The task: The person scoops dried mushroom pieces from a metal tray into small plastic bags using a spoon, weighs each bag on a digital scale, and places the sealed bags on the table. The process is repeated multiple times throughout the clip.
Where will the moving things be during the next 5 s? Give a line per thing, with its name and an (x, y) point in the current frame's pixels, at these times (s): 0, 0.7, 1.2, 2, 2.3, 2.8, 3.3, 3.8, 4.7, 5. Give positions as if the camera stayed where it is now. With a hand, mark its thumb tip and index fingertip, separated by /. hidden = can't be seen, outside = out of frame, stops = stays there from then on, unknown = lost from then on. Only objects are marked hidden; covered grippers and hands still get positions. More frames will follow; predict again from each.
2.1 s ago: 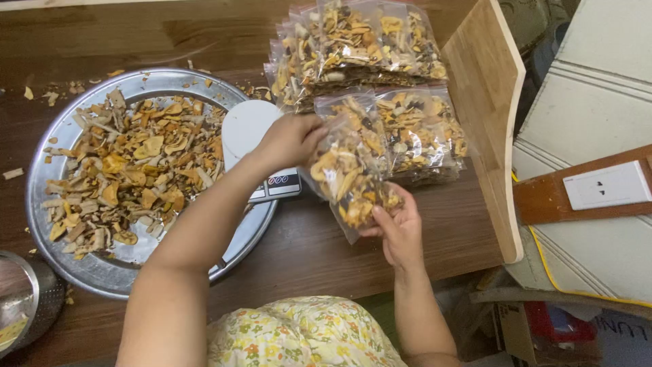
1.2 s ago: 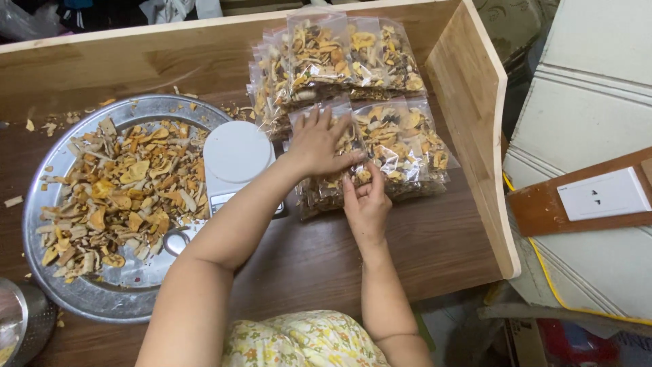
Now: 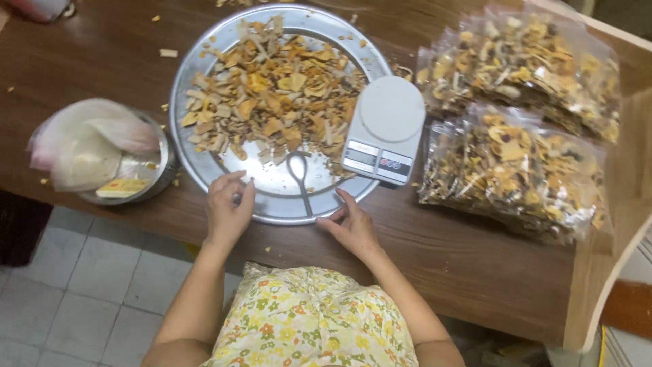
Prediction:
clear zip bag with red seal: hidden hidden hidden (86, 151) (87, 149) (203, 153) (297, 185) (296, 186) (300, 192) (295, 207)
left hand: (252, 186)/(247, 199) (139, 154)/(138, 153) (129, 147)/(96, 136) (120, 147)/(120, 170) (115, 153)/(115, 154) (220, 165)/(221, 174) (314, 188)/(308, 195) (303, 190)/(299, 201) (310, 239)/(299, 167) (299, 229)/(299, 166)
right hand: (320, 222)/(338, 192) (299, 218)/(308, 200) (302, 220)/(303, 198) (306, 223)/(305, 203) (307, 222)/(306, 202) (310, 206)/(311, 188) (316, 203)/(312, 198) (309, 203)/(305, 196) (314, 203)/(310, 198) (306, 208)/(306, 205)

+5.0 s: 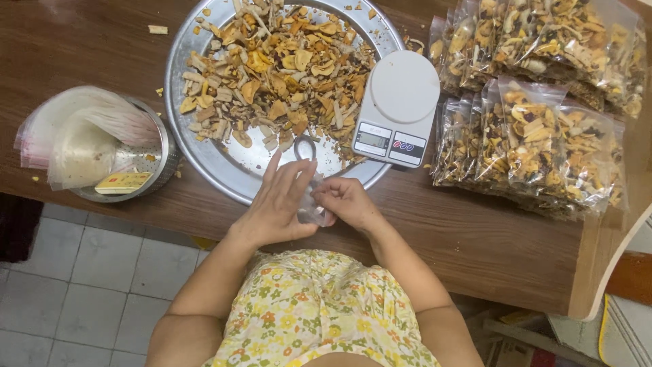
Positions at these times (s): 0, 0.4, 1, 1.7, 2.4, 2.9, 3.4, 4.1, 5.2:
clear zip bag with red seal: (309, 199) (259, 178) (255, 179) (263, 170) (277, 153) (218, 160) (241, 160) (269, 144) (271, 162)
metal spoon: (306, 153) (302, 168) (288, 139) (291, 108) (197, 122) (265, 156) (284, 110) (139, 138) (301, 126)
left hand: (314, 222)/(317, 159) (271, 195)/(237, 135) (267, 195)/(228, 136) (272, 186)/(236, 127) (293, 160)/(244, 99) (242, 167)/(156, 114) (259, 172)/(200, 117) (298, 150)/(230, 101) (283, 176)/(235, 117)
right hand: (318, 198)/(316, 194) (314, 214)/(319, 182) (326, 138)/(330, 132) (330, 114)/(329, 113) (315, 158)/(306, 152) (330, 145)/(327, 147) (339, 113)/(336, 111) (292, 161)/(285, 156) (352, 130)/(350, 126)

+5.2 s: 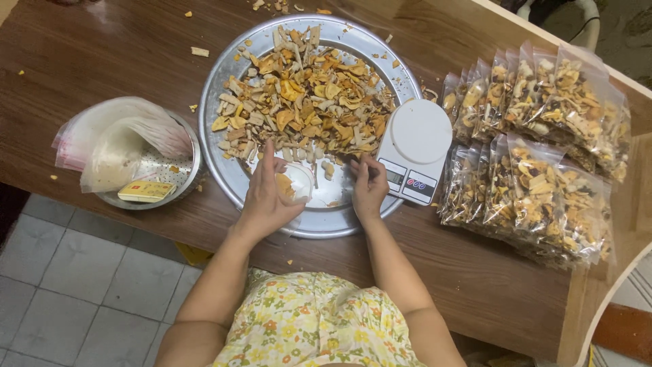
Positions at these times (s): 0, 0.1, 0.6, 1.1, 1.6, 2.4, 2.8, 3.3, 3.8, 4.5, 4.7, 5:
clear zip bag with red seal: (292, 185) (292, 184) (303, 177) (306, 177) (307, 177) (266, 188) (282, 186) (302, 176) (284, 175) (264, 180) (277, 177) (296, 174)
metal spoon: (348, 159) (348, 161) (360, 168) (328, 179) (336, 177) (341, 194) (335, 154) (364, 159) (349, 160) (323, 145) (343, 144) (342, 163)
left hand: (299, 198)/(267, 139) (299, 198)/(267, 136) (309, 190)/(283, 128) (318, 189)/(279, 134) (323, 192)/(284, 136) (276, 195)/(231, 131) (289, 197)/(249, 139) (308, 186)/(275, 131) (299, 181)/(239, 135) (276, 189)/(215, 135) (287, 185)/(235, 131) (306, 180)/(257, 126)
right hand: (366, 162)/(364, 158) (369, 166)/(368, 162) (376, 175)/(375, 172) (337, 201)/(328, 198) (353, 197)/(344, 194) (362, 185)/(363, 186) (354, 152)/(352, 149) (384, 162)/(383, 158) (366, 169)/(365, 164) (345, 144)/(344, 141) (364, 144)/(363, 142) (358, 169)/(357, 165)

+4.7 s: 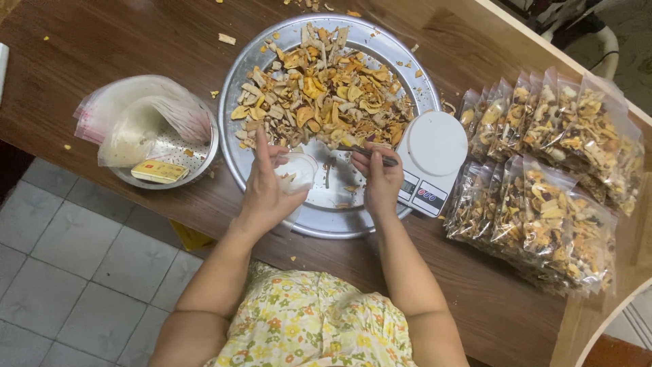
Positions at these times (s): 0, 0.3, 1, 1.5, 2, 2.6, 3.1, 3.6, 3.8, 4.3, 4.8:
clear zip bag with red seal: (293, 175) (313, 175) (224, 180) (267, 185) (312, 183) (306, 174) (225, 186) (219, 210) (233, 206) (289, 180) (305, 174)
metal spoon: (359, 150) (360, 168) (311, 178) (329, 150) (356, 173) (336, 190) (311, 195) (291, 141) (297, 138) (360, 137) (346, 163)
left hand: (301, 185)/(258, 126) (321, 182)/(281, 124) (236, 189)/(130, 141) (282, 195)/(210, 130) (326, 190)/(281, 127) (304, 164)/(248, 95) (242, 192)/(150, 120) (239, 217)/(153, 154) (250, 213)/(179, 149) (300, 192)/(255, 121) (320, 182)/(273, 124)
right hand: (379, 152)/(379, 150) (376, 176)/(375, 172) (333, 170)/(332, 168) (353, 152)/(352, 148) (380, 188)/(380, 184) (352, 198)/(351, 194) (337, 188)/(337, 190) (313, 140)/(313, 140) (326, 141)/(326, 140) (383, 140)/(385, 138) (364, 197)/(357, 196)

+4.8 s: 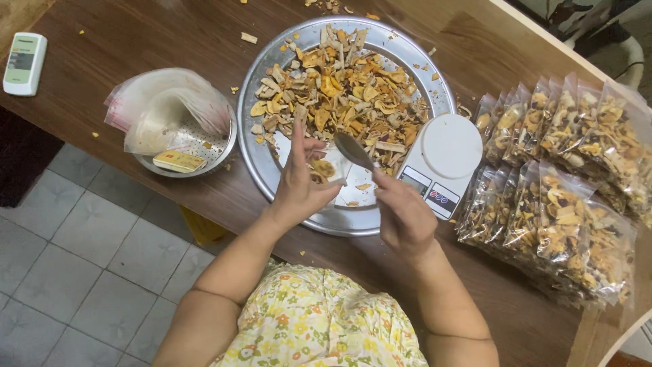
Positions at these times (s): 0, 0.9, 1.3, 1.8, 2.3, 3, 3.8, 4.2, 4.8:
clear zip bag with red seal: (323, 168) (495, 243) (614, 253) (464, 135) (482, 148) (482, 148) (475, 149) (411, 208) (400, 223)
metal spoon: (364, 160) (339, 183) stops
left hand: (337, 179)/(295, 119) (479, 265)/(477, 165) (485, 250)/(486, 188) (395, 250)/(394, 218) (353, 241)/(351, 227) (344, 235)/(342, 226) (351, 237)/(352, 233) (408, 239)/(391, 188) (379, 245)/(383, 219)
right hand: (379, 194)/(373, 193) (447, 246)/(486, 215) (614, 245)/(631, 239) (489, 141)/(491, 138) (449, 233)/(452, 217) (449, 232)/(452, 222) (486, 161)/(488, 156) (436, 197)/(439, 194) (434, 226)/(437, 224)

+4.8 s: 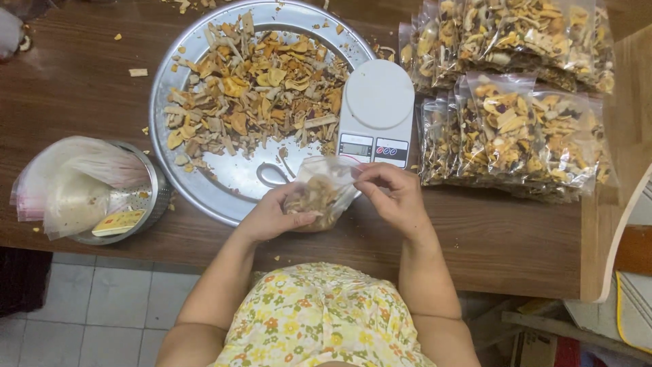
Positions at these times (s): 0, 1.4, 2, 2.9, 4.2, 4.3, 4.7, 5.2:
clear zip bag with red seal: (321, 195) (308, 190) (298, 188) (314, 202) (318, 215) (318, 215) (326, 224) (353, 239)
left hand: (315, 223)/(315, 195) (278, 166)/(295, 169) (261, 167)/(276, 159) (282, 191)/(294, 191) (283, 202)/(298, 200) (285, 201)/(300, 198) (302, 206)/(315, 203) (335, 202)/(345, 209)
right hand: (357, 184)/(358, 181) (326, 204)/(328, 180) (319, 216)/(320, 193) (324, 214)/(333, 173) (335, 210)/(351, 193) (337, 210)/(353, 196) (335, 233)/(356, 187) (360, 232)/(361, 216)

